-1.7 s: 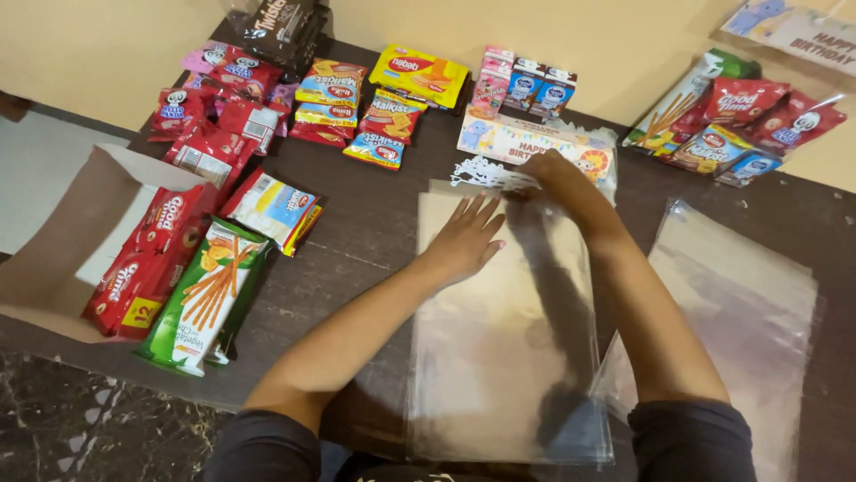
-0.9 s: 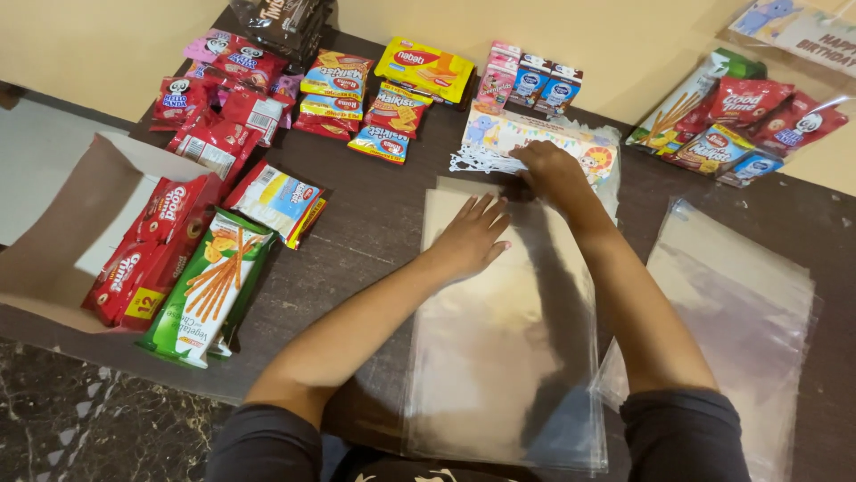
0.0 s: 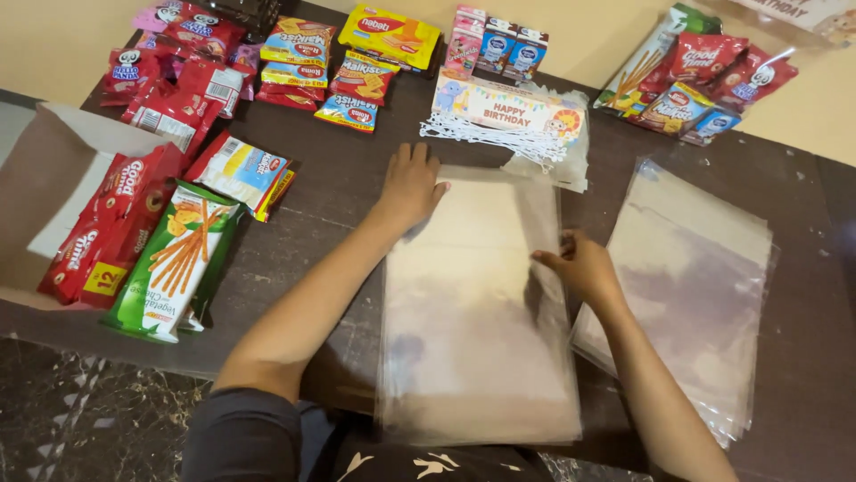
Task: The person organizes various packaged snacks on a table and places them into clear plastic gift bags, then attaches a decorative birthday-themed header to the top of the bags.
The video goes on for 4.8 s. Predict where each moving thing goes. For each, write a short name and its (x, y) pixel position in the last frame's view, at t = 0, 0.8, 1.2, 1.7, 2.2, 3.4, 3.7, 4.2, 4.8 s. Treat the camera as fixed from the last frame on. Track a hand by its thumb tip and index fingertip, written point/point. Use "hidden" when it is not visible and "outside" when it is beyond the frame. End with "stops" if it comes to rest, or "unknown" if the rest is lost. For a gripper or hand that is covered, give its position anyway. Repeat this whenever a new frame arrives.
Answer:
stack of clear plastic bags: (679, 292) (672, 293) (667, 290) (675, 287) (676, 290) (640, 302) (483, 332) hidden hidden
left hand: (444, 187)/(433, 164) (387, 254)/(369, 219) (396, 262)/(382, 227) (400, 274)/(388, 236) (411, 286)/(398, 244) (441, 310)/(445, 233) (370, 263)/(396, 271) (399, 307)/(391, 267) (402, 282)/(369, 243)
right hand: (536, 255)/(562, 243) (731, 320)/(750, 329) (706, 314)/(746, 326) (712, 316)/(750, 325) (742, 319)/(766, 294) (731, 314)/(795, 244) (556, 324)/(561, 261) (547, 303)/(564, 256) (537, 278)/(556, 267)

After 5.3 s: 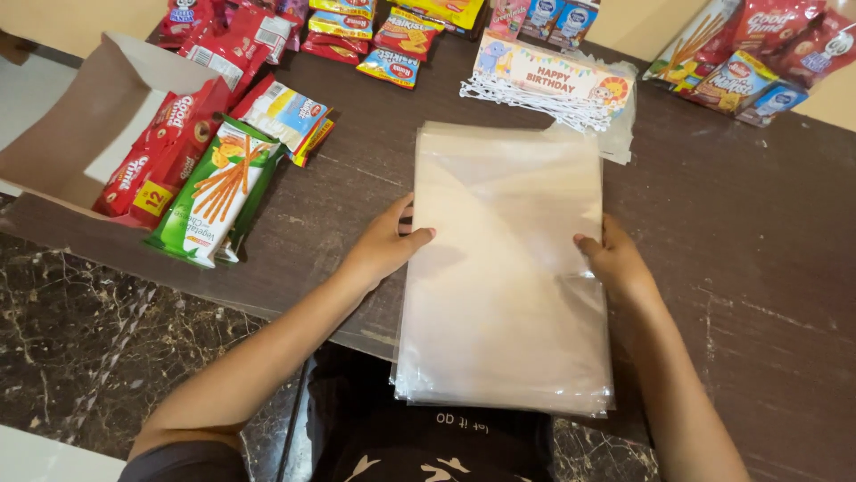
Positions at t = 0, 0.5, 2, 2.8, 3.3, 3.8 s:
stack of clear plastic bags: (506, 265) (514, 264) (497, 261) (630, 123) (647, 113) (639, 104)
left hand: (437, 232)/(413, 197) (431, 227)/(402, 198) (451, 178)/(458, 172) (532, 119)/(530, 81) (543, 135)/(538, 88) (521, 116)/(507, 90)
right hand: (574, 240)/(582, 216) (573, 248)/(614, 178) (567, 251)/(554, 200) (640, 186)/(658, 183) (617, 178)/(650, 156) (610, 174)/(661, 163)

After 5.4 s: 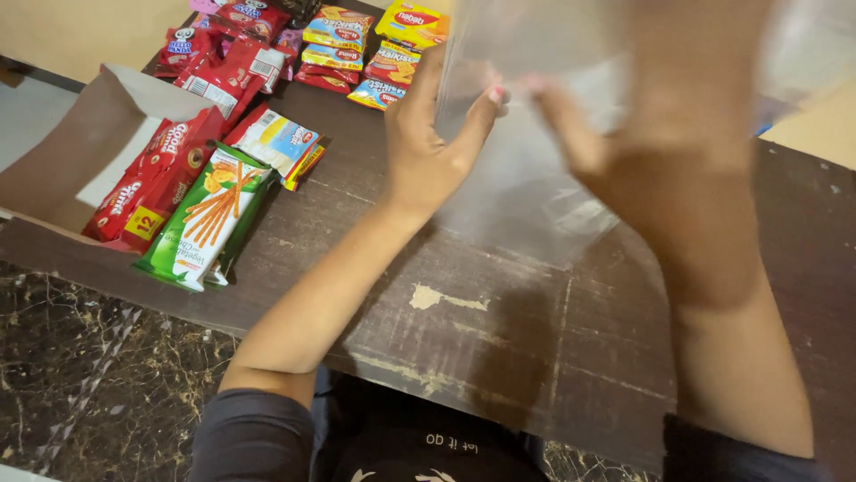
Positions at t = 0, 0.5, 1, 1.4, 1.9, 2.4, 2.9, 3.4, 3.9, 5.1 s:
stack of clear plastic bags: (562, 134) (547, 121) (604, 104) (610, 103) (616, 121) (552, 167) (494, 263) (481, 264) (488, 270) (477, 265)
left hand: (495, 90)/(477, 58) (489, 100)/(474, 67) (497, 92)/(490, 77) (496, 80)/(484, 86) (524, 135)/(527, 98) (457, 78)/(450, 28) (433, 188)/(410, 155) (412, 188)/(397, 150) (413, 194)/(409, 147) (430, 203)/(429, 177)

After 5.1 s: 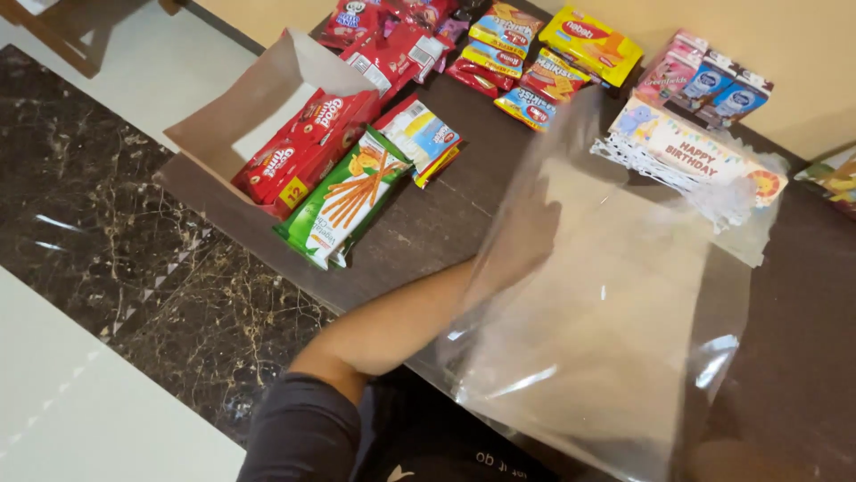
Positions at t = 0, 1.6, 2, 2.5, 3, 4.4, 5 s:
single clear plastic bag: (595, 295) (576, 354) (573, 332) (579, 323) (589, 331) (621, 311) (602, 325)
left hand: (547, 231)/(554, 205) (556, 240)/(608, 247) (554, 236)/(604, 246) (572, 242)/(577, 233) (689, 281)/(645, 237) (593, 389)/(577, 396) (584, 424)/(588, 431)
right hand: outside/(559, 406) (741, 286)/(710, 280) (690, 301)/(708, 293) (691, 289)/(700, 289) (692, 292)/(671, 282) (718, 274)/(704, 267) (693, 283)/(698, 259)

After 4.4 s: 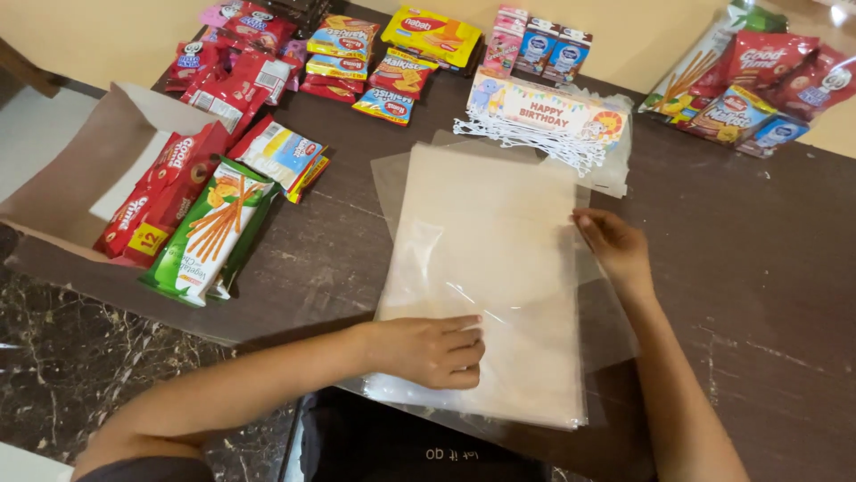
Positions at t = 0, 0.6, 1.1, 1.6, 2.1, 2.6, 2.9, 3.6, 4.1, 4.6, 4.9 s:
single clear plastic bag: (502, 274) (487, 292) (484, 284) (487, 276) (484, 271) (490, 269) (484, 262) (484, 270) (479, 275) (492, 288) (500, 285)
blue and brown milk carton: (567, 56) (567, 56) (567, 56) (567, 56) (567, 56) (563, 55) (564, 57) (646, 411) (584, 371) (594, 364) (555, 330)
left hand: (475, 353)/(463, 364) (468, 388)/(469, 393) (474, 347)/(477, 347) (475, 441)/(462, 375) (491, 371)/(489, 361) (499, 377)/(502, 366) (490, 376)/(492, 371) (481, 362)/(500, 354) (508, 349)/(512, 354) (551, 364)/(549, 363) (570, 398)/(569, 386)
right hand: (584, 219)/(575, 215) (568, 232)/(568, 209) (559, 238)/(565, 217) (556, 242)/(553, 225) (543, 182)/(545, 167) (571, 67)/(577, 40) (578, 66)/(581, 33) (648, 436)/(672, 379) (579, 397)/(616, 383) (607, 366)/(611, 353) (578, 342)/(585, 321)

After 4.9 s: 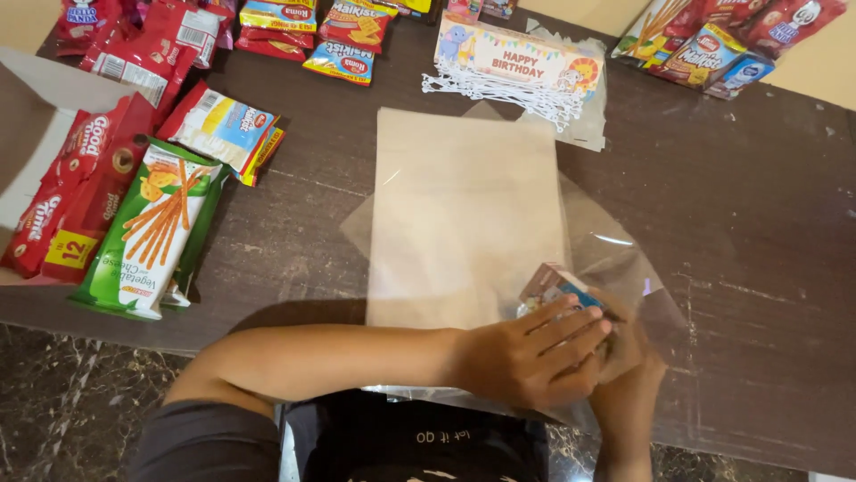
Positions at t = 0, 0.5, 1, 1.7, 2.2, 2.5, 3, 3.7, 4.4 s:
single clear plastic bag: (508, 261) (484, 249) (527, 254) (559, 279) (565, 286) (560, 271) (539, 272) (534, 269) (529, 263)
blue and brown milk carton: (559, 297) (528, 278) (547, 228) (484, 215) (468, 225) (453, 243) (450, 250) (437, 248) (433, 253)
left hand: (596, 372)/(592, 359) (608, 386)/(610, 375) (619, 374)/(638, 371) (652, 433)/(662, 427) (480, 174)/(479, 146) (486, 166)/(485, 146) (483, 167)/(487, 173) (476, 159)/(478, 168) (594, 362)/(580, 371)
right hand: (586, 308)/(590, 285) (539, 284)/(540, 260) (546, 239)/(527, 230) (497, 222)/(496, 204) (479, 235)/(479, 235) (465, 267)/(478, 247) (462, 283)/(461, 241) (463, 265)/(452, 243) (466, 274)/(451, 249)

